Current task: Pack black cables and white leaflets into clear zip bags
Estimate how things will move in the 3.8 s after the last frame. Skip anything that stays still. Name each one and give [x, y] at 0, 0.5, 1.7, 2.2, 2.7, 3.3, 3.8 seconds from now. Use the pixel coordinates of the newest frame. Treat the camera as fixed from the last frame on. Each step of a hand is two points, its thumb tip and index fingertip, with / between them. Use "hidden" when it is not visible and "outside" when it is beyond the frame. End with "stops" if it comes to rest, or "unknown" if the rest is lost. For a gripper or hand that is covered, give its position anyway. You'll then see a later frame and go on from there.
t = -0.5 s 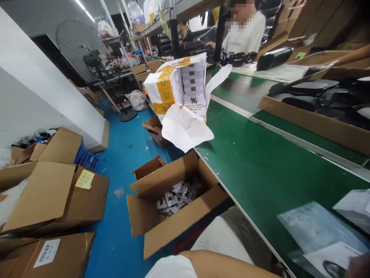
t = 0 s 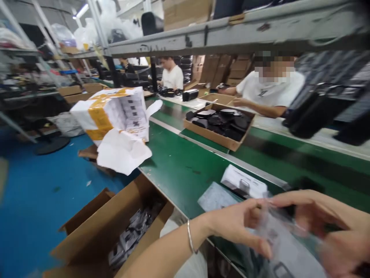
clear zip bag with white leaflet: [287, 251] [298, 252] [279, 228] [272, 226] [276, 220] [266, 219] [170, 216]
coiled black cable: hidden [287, 258] [277, 236] [271, 233] [273, 227] [263, 224] [169, 219]
black tape dispenser: [302, 197] [302, 197] [302, 197] [314, 199] [323, 197] stops
left hand: [280, 262]/[281, 216] [301, 222]/[294, 232] [275, 206]/[261, 212] [268, 203]/[257, 210] [267, 198]/[261, 206] [265, 200]/[255, 210] [167, 210]/[169, 200]

